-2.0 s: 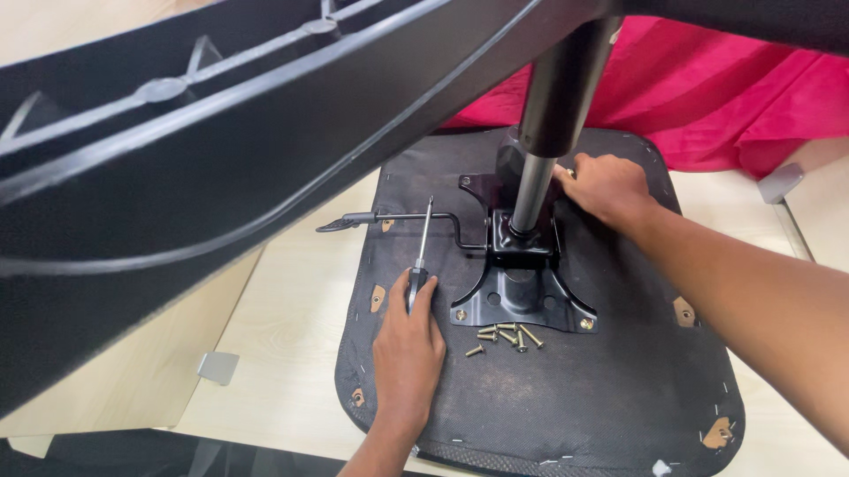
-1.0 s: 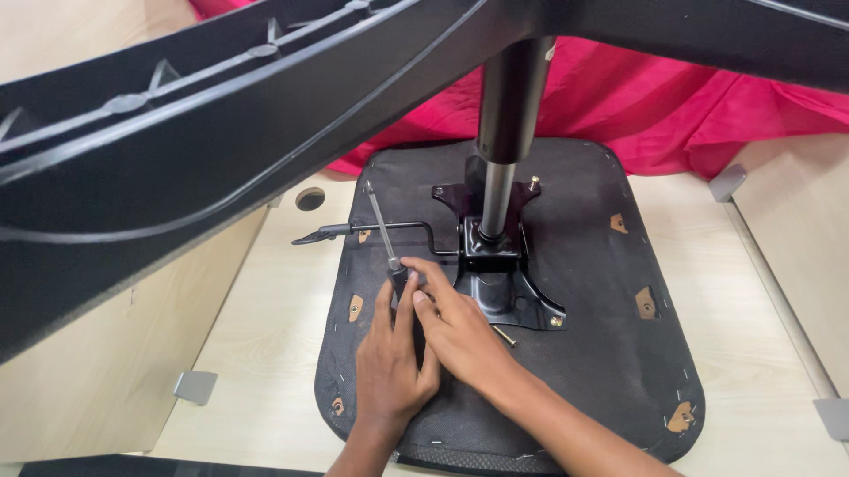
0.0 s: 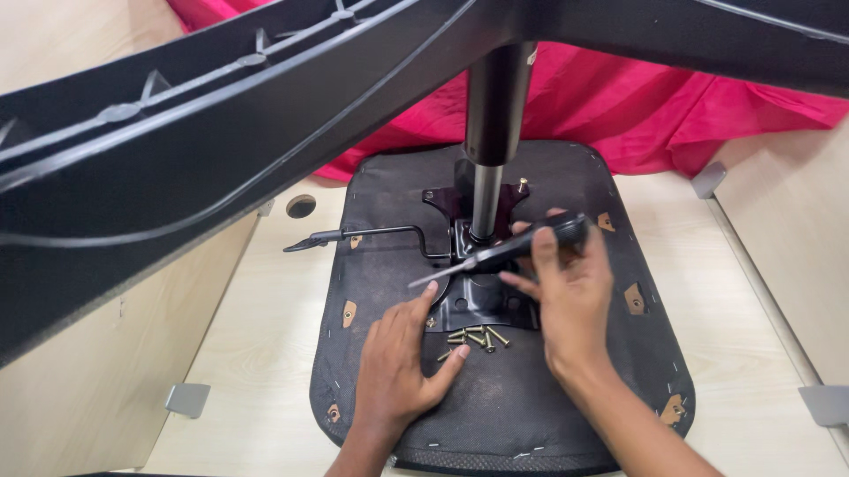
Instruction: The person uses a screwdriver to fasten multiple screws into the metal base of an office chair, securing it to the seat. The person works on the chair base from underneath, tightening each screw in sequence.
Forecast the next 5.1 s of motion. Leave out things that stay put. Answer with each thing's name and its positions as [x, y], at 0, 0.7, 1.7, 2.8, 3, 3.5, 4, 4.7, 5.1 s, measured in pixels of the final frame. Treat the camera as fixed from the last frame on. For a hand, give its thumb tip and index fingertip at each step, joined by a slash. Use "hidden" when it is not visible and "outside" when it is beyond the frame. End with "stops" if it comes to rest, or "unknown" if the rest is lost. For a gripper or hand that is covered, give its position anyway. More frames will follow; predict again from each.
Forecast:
black-handled screwdriver: [494, 256] [608, 186] [586, 130] [568, 131] [568, 131] [552, 121] [544, 116] [538, 114] [536, 114]
left hand: [464, 350]/[428, 281] [434, 327]/[407, 286] [444, 323]/[415, 285] stops
right hand: [541, 234]/[553, 213] [604, 183]/[678, 122] [583, 127]/[639, 86] [566, 126]/[614, 84] [566, 126]/[612, 85] [553, 85]/[576, 58] [554, 60]/[556, 37] [544, 64]/[548, 42] [545, 63]/[546, 42]

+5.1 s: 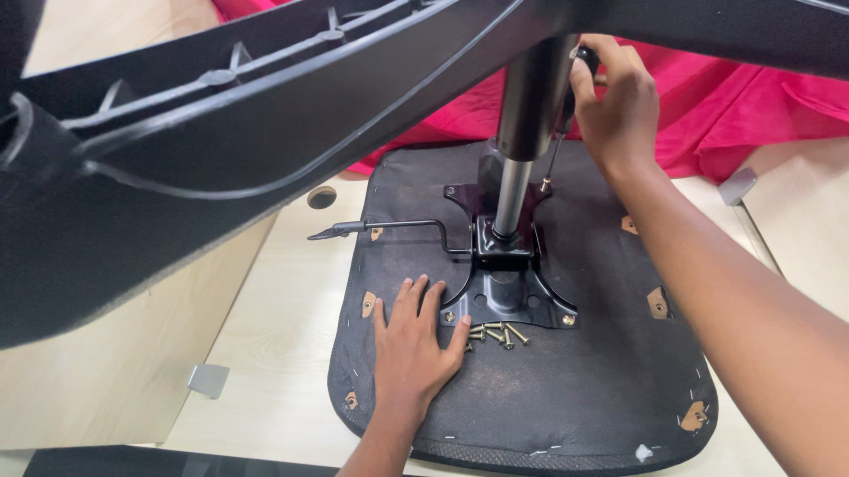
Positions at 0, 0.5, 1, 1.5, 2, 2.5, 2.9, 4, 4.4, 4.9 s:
right hand: [579, 64]/[581, 43] [593, 55]/[594, 40] [577, 79]/[601, 47] [570, 83]/[590, 47] [589, 80]/[606, 49] [589, 79]/[596, 45] [587, 78]/[596, 45] [585, 47]/[583, 45] [589, 46]/[588, 41] [587, 57]/[593, 45]

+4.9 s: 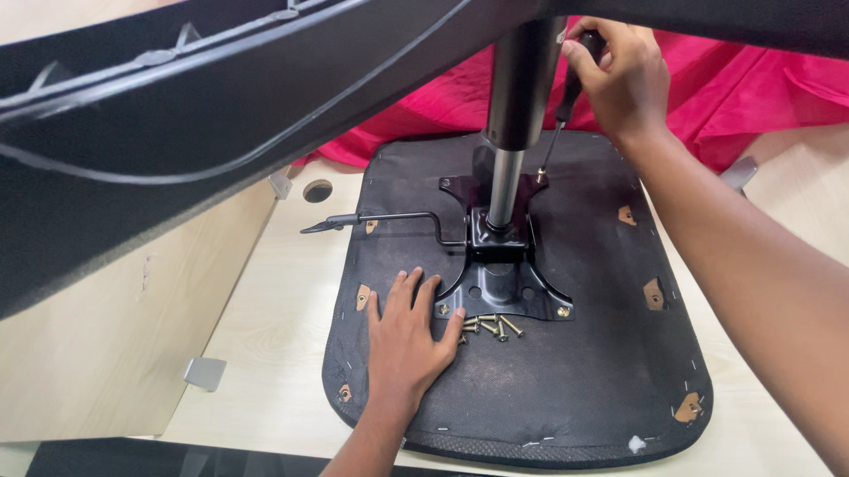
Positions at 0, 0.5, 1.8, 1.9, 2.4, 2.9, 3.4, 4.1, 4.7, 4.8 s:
right hand: [579, 44]/[585, 32] [582, 39]/[584, 16] [586, 39]/[583, 29] [582, 41]/[582, 28] [578, 46]/[582, 36] [589, 42]/[584, 29] [582, 39]/[591, 39] [594, 51]/[586, 33] stops

